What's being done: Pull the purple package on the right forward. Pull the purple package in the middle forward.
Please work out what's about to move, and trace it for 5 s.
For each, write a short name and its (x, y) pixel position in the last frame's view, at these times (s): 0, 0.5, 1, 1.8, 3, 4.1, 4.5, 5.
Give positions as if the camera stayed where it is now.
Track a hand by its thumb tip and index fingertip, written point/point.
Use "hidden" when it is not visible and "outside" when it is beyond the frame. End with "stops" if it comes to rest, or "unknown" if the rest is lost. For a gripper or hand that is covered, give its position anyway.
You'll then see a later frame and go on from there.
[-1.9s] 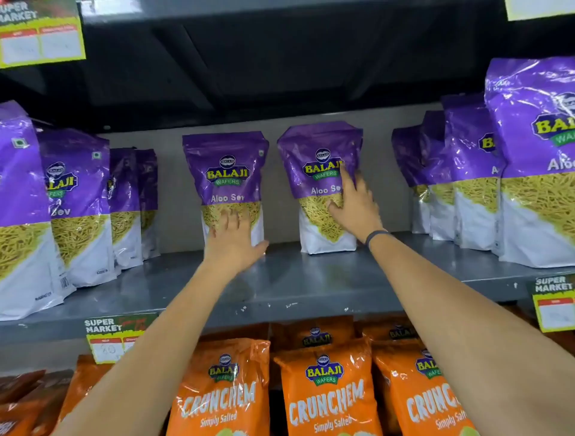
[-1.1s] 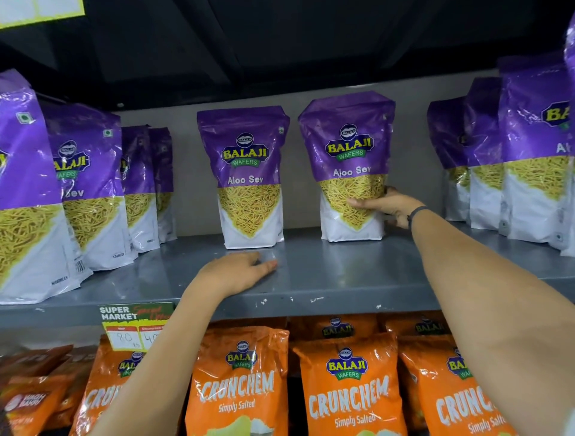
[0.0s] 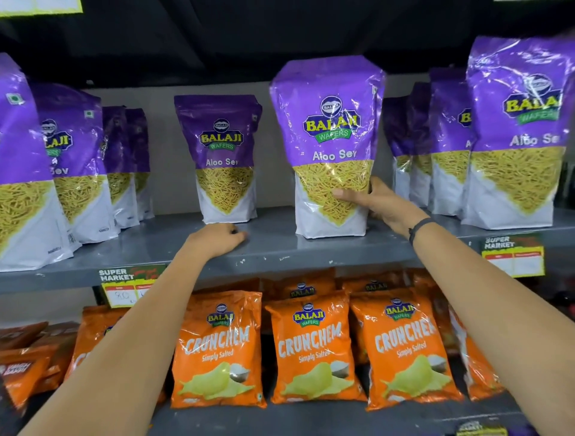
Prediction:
left hand: (245, 233)/(235, 243) (247, 232)/(236, 238) (246, 231)/(237, 229) (245, 232)/(240, 233) (246, 232)/(239, 234) (173, 235)/(172, 237) (173, 235)/(172, 235) (160, 234)/(164, 235)
right hand: (334, 194)/(338, 180) (337, 216)/(347, 184) (349, 219)/(350, 186) (349, 220)/(353, 185) (357, 205)/(362, 178) (218, 195)/(249, 180) (209, 198)/(241, 183) (207, 199)/(238, 186)

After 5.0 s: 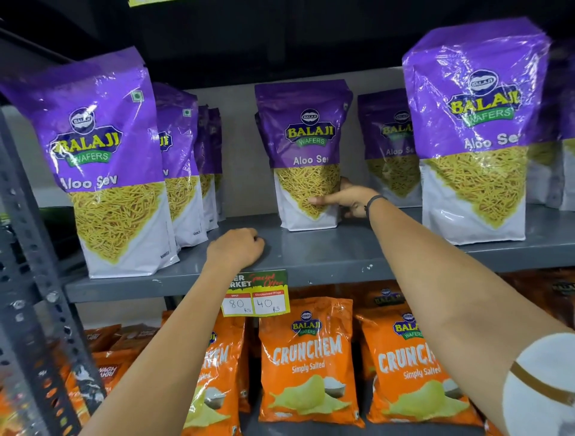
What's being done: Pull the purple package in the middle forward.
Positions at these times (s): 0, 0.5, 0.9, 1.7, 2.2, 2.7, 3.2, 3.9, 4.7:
purple Aloo Sev packet: (305, 156) (308, 155) (310, 154) (312, 152) (317, 151) stops
left hand: (256, 236)/(253, 238) (260, 239)/(252, 238) (255, 240)/(252, 239) (254, 239)/(249, 239) (254, 241)/(249, 243) (254, 241)/(249, 241) (256, 241)/(252, 239) (254, 240)/(249, 242) (252, 237)/(244, 227)
right hand: (304, 199)/(323, 185) (311, 208)/(333, 189) (318, 215)/(324, 192) (322, 234)/(328, 194) (331, 243)/(340, 197) (325, 219)/(383, 173) (284, 241)/(343, 187) (284, 238)/(341, 182) (297, 240)/(341, 191)

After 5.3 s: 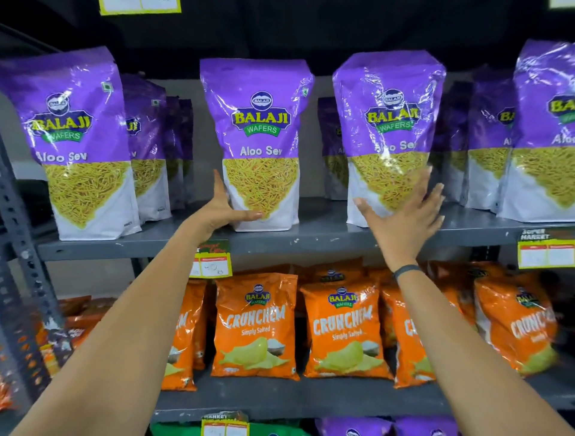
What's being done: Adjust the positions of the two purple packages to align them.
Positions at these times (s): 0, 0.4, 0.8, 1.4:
left hand: (260, 216)/(217, 173) (261, 218)/(238, 177) stops

